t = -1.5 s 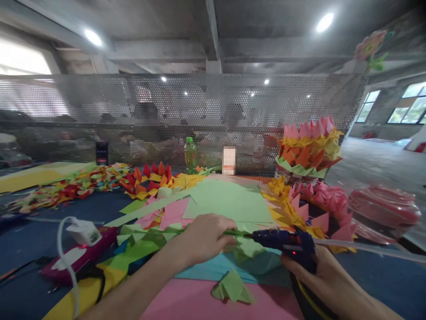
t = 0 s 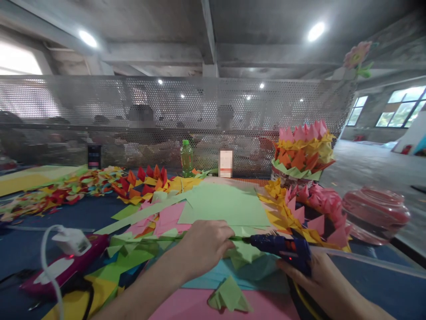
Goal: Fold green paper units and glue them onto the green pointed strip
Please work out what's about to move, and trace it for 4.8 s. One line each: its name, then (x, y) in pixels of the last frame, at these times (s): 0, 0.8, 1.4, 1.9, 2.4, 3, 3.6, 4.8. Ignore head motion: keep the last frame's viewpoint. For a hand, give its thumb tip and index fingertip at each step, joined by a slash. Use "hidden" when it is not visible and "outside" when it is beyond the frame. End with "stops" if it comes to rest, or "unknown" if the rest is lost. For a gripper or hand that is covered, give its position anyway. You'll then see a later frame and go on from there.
blue hot glue gun: (288, 249) (295, 244) outside outside (424, 295) outside stops
green pointed paper strip: (173, 237) (169, 235) (168, 240) (167, 239) (165, 239) (163, 246) (169, 242) (161, 248)
folded green paper unit: (229, 296) (229, 296) (229, 296) (229, 296) (229, 296) (229, 297) (254, 243) (247, 252)
left hand: (231, 243)/(225, 248) (228, 234)/(224, 240) (229, 236)/(226, 241) (230, 237)/(227, 242) (230, 236)/(228, 238) (231, 244)/(228, 235) (232, 247)/(225, 243) (236, 262)/(231, 261)
right hand: (277, 258)/(274, 256) (283, 251)/(281, 249) (413, 296)/outside outside (414, 294)/outside (243, 285)/(250, 285) (267, 242)/(262, 248) (264, 246)/(262, 253)

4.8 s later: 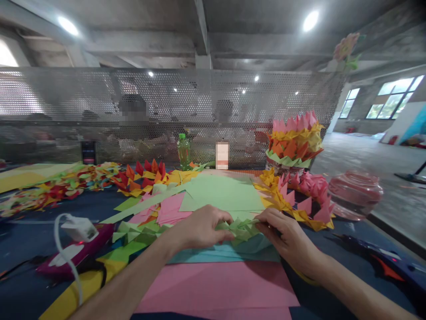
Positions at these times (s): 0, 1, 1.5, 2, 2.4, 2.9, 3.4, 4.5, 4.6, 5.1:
green pointed paper strip: (166, 229) (167, 229) (167, 229) (166, 229) (166, 229) (168, 230) (169, 232) (174, 236) (174, 236) (175, 240)
folded green paper unit: (244, 229) (244, 228) (244, 228) (244, 228) (242, 230) (242, 232) (250, 236) (251, 243) (252, 244) (248, 245)
left hand: (234, 238)/(230, 239) (234, 234)/(222, 237) (235, 232)/(220, 234) (234, 228)/(217, 234) (234, 230)/(219, 236) (235, 230)/(220, 238) (232, 238)/(219, 245) (236, 244)/(235, 254) (235, 246)/(234, 257) (238, 251)/(237, 256)
right hand: (258, 223)/(256, 230) (259, 223)/(256, 228) (259, 223)/(256, 228) (259, 224)/(255, 220) (258, 228)/(248, 227) (258, 228)/(255, 235) (252, 241)/(249, 234) (252, 247)/(252, 249) (249, 248)/(250, 249) (255, 244)/(258, 258)

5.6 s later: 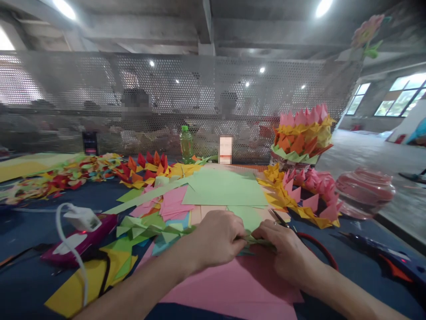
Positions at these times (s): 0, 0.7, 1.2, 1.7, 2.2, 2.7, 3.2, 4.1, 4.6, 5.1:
green pointed paper strip: (180, 231) (175, 238) (177, 239) (173, 241) (183, 237) (188, 235) (188, 226) (212, 210) (214, 194) (210, 195)
folded green paper unit: (252, 239) (252, 246) (254, 247) (249, 239) (251, 237) (253, 240) (253, 236) (263, 210) hidden hidden
left hand: (241, 243)/(236, 249) (243, 248)/(236, 252) (245, 253)/(241, 255) (243, 245)/(237, 249) (242, 243)/(242, 245) (243, 249)/(243, 252) (244, 239)/(243, 241) (187, 206)/(186, 200) (193, 193)/(192, 184) (197, 191)/(197, 181)
right hand: (259, 242)/(255, 248) (260, 248)/(254, 254) (263, 250)/(261, 260) (254, 243)/(252, 249) (263, 243)/(264, 251) (270, 262)/(267, 256) (257, 238)/(256, 245) (260, 210)/(263, 212) (254, 188)/(254, 183) (249, 199)/(249, 191)

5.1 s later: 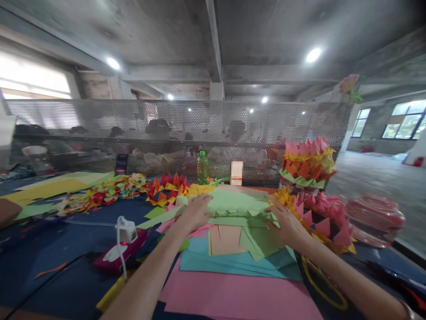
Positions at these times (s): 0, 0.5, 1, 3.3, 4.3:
small green paper sheet: (260, 241) (254, 240) (249, 240) (251, 227) (253, 225)
left hand: (215, 210)/(215, 200) (258, 253)/(254, 248) (256, 228)/(256, 241) unknown
right hand: (263, 220)/(262, 212) (265, 249)/(256, 244) (259, 239)/(249, 233) (259, 224)/(263, 233) (263, 220)/(268, 229)

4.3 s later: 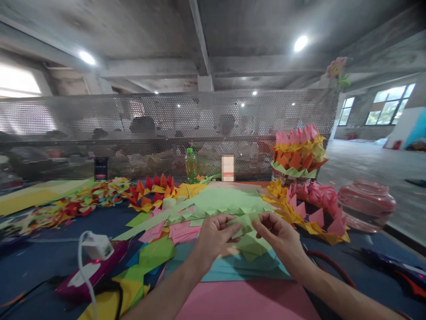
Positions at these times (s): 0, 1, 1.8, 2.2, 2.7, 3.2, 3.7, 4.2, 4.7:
left hand: (248, 224)/(243, 225) (248, 225)/(242, 227) (244, 224)/(242, 227) (257, 242)/(243, 233) (255, 240)/(241, 233) (234, 214)/(234, 218) (253, 237)/(253, 232) (249, 233)/(246, 231) (249, 234)/(247, 233)
right hand: (254, 220)/(260, 229) (253, 220)/(261, 228) (251, 222)/(262, 233) (251, 226)/(261, 237) (245, 234)/(253, 238) (250, 225)/(256, 229) (249, 231)/(258, 238) (248, 229)/(253, 230) (245, 233)/(247, 221)

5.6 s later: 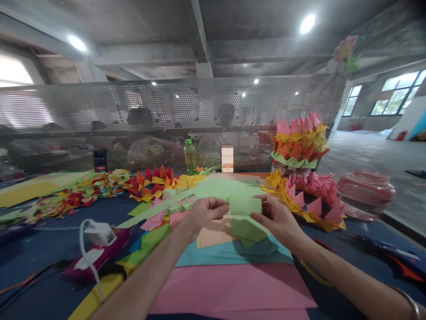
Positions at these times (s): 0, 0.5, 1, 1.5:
small green paper sheet: (244, 206) (234, 207) (241, 224) (242, 232)
left hand: (230, 208)/(231, 208) (230, 212)/(230, 211) (239, 223)/(239, 223) (239, 218)/(239, 223)
right hand: (249, 212)/(251, 202) (253, 206)/(254, 201) (247, 221)/(251, 226) (248, 221)/(248, 230)

